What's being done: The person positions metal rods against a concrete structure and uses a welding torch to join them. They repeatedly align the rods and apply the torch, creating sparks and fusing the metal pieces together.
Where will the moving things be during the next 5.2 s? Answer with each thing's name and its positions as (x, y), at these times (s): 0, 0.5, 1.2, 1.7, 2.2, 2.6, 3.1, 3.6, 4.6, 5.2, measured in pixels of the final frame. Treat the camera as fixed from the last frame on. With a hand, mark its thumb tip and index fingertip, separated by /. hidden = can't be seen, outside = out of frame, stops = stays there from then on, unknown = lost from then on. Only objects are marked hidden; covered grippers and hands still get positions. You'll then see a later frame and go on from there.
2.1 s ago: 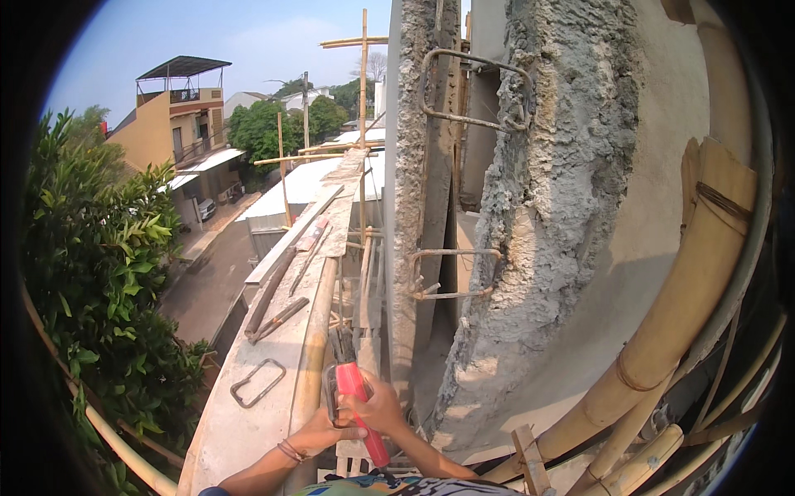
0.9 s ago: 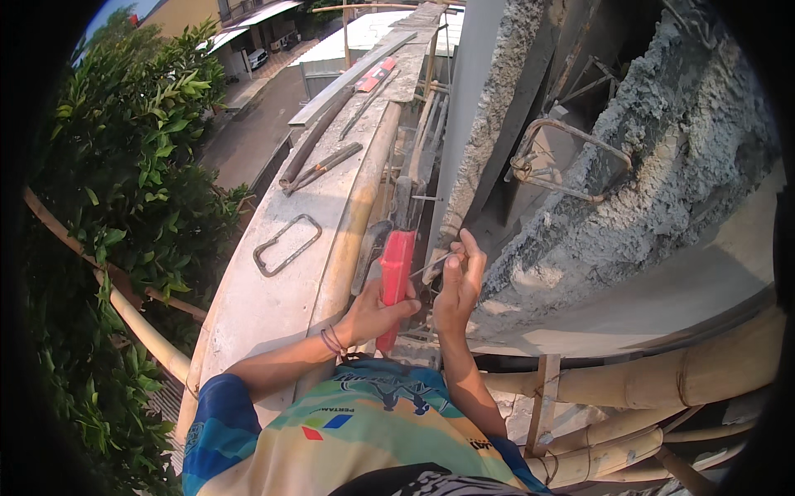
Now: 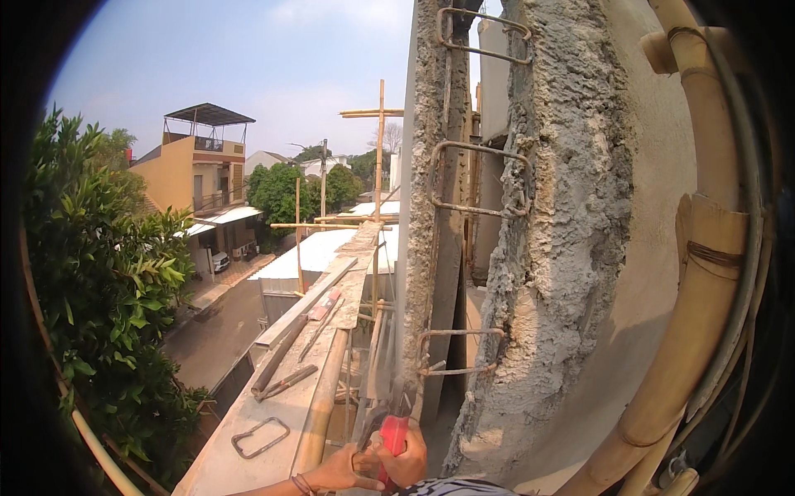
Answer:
red welding electrode holder: (394, 436) (376, 447) (393, 476) (401, 481) (405, 477) (404, 473) (419, 477) outside outside outside
thin welding rod: hidden hidden (263, 390) (299, 419) (320, 437) (323, 434) (340, 434) (423, 456) (533, 468) (544, 459)
rectangular rebar loop: (261, 438) (261, 438) (261, 438) (261, 438) (261, 438) (261, 438) (261, 438) (260, 442) (359, 438) (429, 441)
left hand: (378, 468)/(376, 444) (312, 422)/(322, 415) (267, 399)/(267, 397) (284, 427)/(286, 422) (320, 445)/(333, 436) (327, 443)/(340, 435) (327, 445)/(337, 436) (238, 444)/(229, 441) (338, 438)/(340, 422) (403, 441)/(417, 430)
right hand: (373, 444)/(384, 433) (364, 451)/(362, 450) (374, 472)/(372, 460) (380, 482)/(387, 470) (387, 484)/(389, 469) (385, 481)/(386, 466) (400, 473)/(406, 461) outside/(482, 481) outside outside

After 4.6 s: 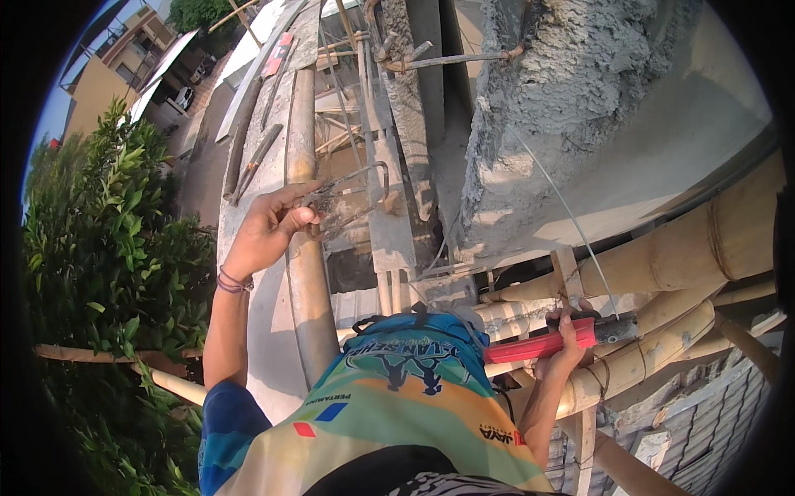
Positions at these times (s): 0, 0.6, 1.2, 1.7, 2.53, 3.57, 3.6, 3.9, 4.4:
red welding electrode holder: (571, 336) (575, 339) (573, 339) (575, 343) (572, 342) (563, 329) (563, 329) (559, 323) (570, 342)
thin welding rod: (573, 221) (585, 210) (594, 221) (599, 224) (590, 223) (565, 215) (566, 214) (564, 211) (578, 216)
rectangular rebar loop: (347, 198) (438, 177) (444, 166) (448, 166) (453, 168) (444, 174) (443, 173) (447, 167) (452, 166)
left hand: (315, 214)/(315, 187) (405, 183)/(420, 164) (412, 169)/(430, 151) (417, 170)/(433, 153) (414, 171)/(429, 151) (419, 181)/(423, 161) (419, 180)/(422, 162) (417, 176)/(420, 169) (416, 162)/(423, 169)
right hand: (563, 320)/(583, 300) (570, 317)/(588, 303) (569, 319)/(587, 306) (571, 321)/(589, 310) (568, 322)/(585, 310) (557, 313)/(577, 298) (557, 313)/(577, 298) (553, 310)/(573, 295) (577, 327)/(587, 309)

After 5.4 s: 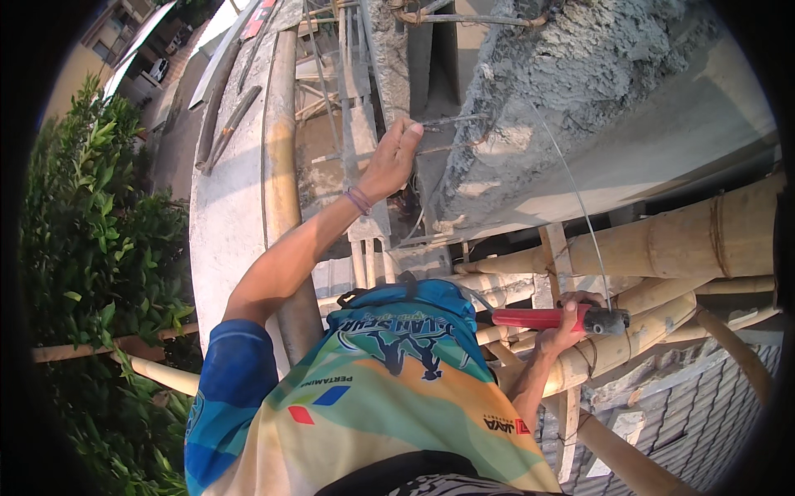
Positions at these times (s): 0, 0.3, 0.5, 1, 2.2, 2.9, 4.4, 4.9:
red welding electrode holder: (570, 319) (566, 320) (560, 328) (541, 321) (532, 316) (544, 313) (536, 318) (536, 313)
thin welding rod: (580, 202) (570, 213) (562, 221) (539, 222) (526, 218) (541, 203) (533, 216) (531, 214)
right hand: (568, 301)/(588, 293) (556, 301)/(577, 299) (542, 309)/(572, 310) (525, 299)/(554, 303) (511, 297)/(549, 297) (524, 293)/(557, 296) (518, 300)/(551, 302) (518, 296)/(551, 297)

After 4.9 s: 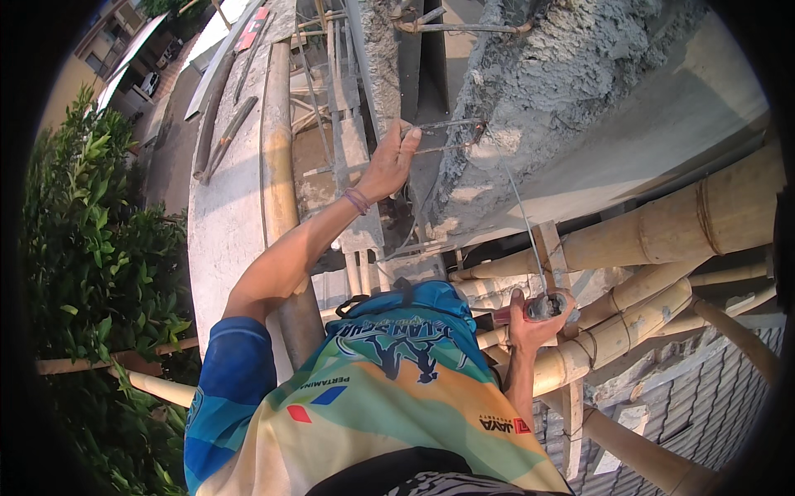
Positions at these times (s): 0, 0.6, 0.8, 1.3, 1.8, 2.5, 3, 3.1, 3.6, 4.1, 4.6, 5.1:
red welding electrode holder: (534, 309) (516, 313) (545, 305) (550, 304) (540, 316) (537, 309) (536, 307) (536, 307) (536, 305) stops
thin welding rod: (524, 213) (502, 227) (542, 213) (556, 211) (534, 216) (527, 215) stops
right hand: (516, 293)/(548, 293) (504, 294)/(538, 294) (523, 287)/(554, 290) (547, 284)/(567, 280) (522, 298)/(553, 298) (519, 294)/(548, 293) (518, 292)/(548, 291) (518, 292)/(548, 291) (517, 289)/(547, 290) (515, 287)/(547, 287) stops

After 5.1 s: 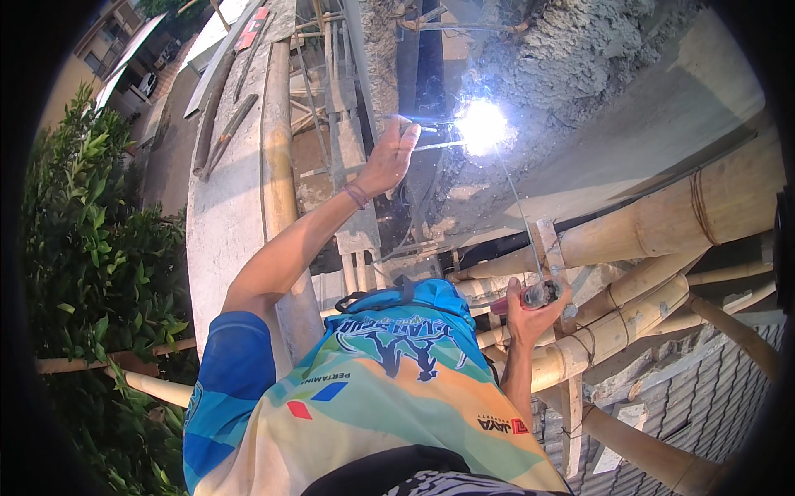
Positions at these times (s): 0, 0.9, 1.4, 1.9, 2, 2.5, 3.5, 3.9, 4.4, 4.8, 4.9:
red welding electrode holder: (532, 296) (538, 311) (535, 302) (537, 297) (536, 297) (535, 295) (537, 302) (545, 308) (575, 312) (567, 313) (564, 310)
thin welding rod: (522, 210) (533, 216) (524, 204) (523, 205) (523, 205) (522, 203) (530, 206) (541, 212) (579, 198) (538, 237) (531, 242)
left hand: (415, 128)/(409, 134) (419, 131)/(416, 140) (418, 131)/(414, 141) (418, 132)/(417, 142) (418, 132)/(417, 141) (418, 131)/(418, 141) (418, 131)/(417, 140) (423, 131)/(418, 138) (419, 152)/(416, 133) (413, 159)/(416, 142) (414, 159)/(415, 143)
right hand: (512, 282)/(545, 278) (521, 293)/(553, 295) (518, 287)/(548, 285) (517, 282)/(547, 280) (517, 281)/(547, 279) (516, 279)/(547, 278) (518, 282)/(552, 285) (526, 291)/(557, 295) (567, 299)/(595, 289) (552, 306)/(574, 290) (546, 307)/(567, 292)

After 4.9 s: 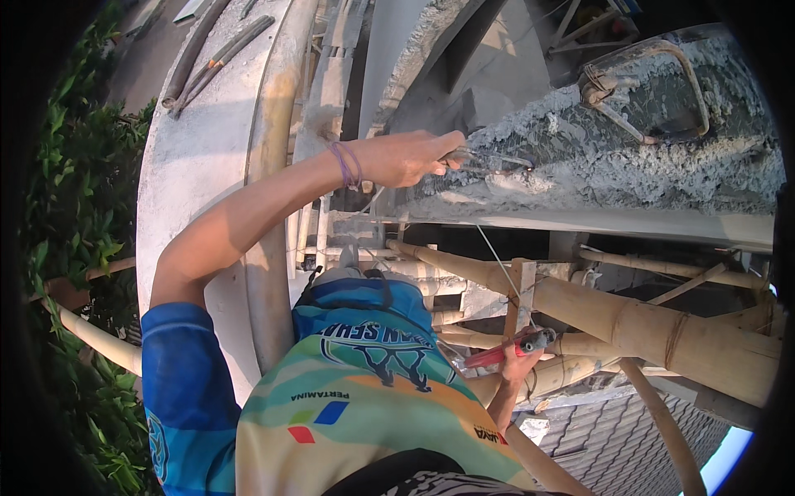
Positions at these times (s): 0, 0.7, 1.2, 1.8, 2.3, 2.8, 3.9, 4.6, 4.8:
red welding electrode holder: (519, 347) (474, 307) (470, 295) (467, 294) (475, 310) (500, 355) (494, 334) stops
thin welding rod: (508, 275) (461, 271) (455, 258) (456, 264) (454, 250) (503, 277) (503, 263) stops
rectangular rebar loop: (488, 162) (486, 169) (484, 171) (482, 167) (481, 167) (475, 159) stops
left hand: (442, 172)/(448, 154) (420, 180)/(446, 168) (426, 181)/(444, 170) (434, 192)/(446, 162) (431, 184)/(433, 154) (428, 169)/(421, 152) (422, 157)/(414, 155) stops
right hand: (504, 340)/(525, 331) (462, 302)/(479, 292) (457, 292)/(473, 282) (454, 293)/(470, 281) (460, 307)/(480, 298) (484, 341)/(511, 342) (479, 321)/(506, 323) stops

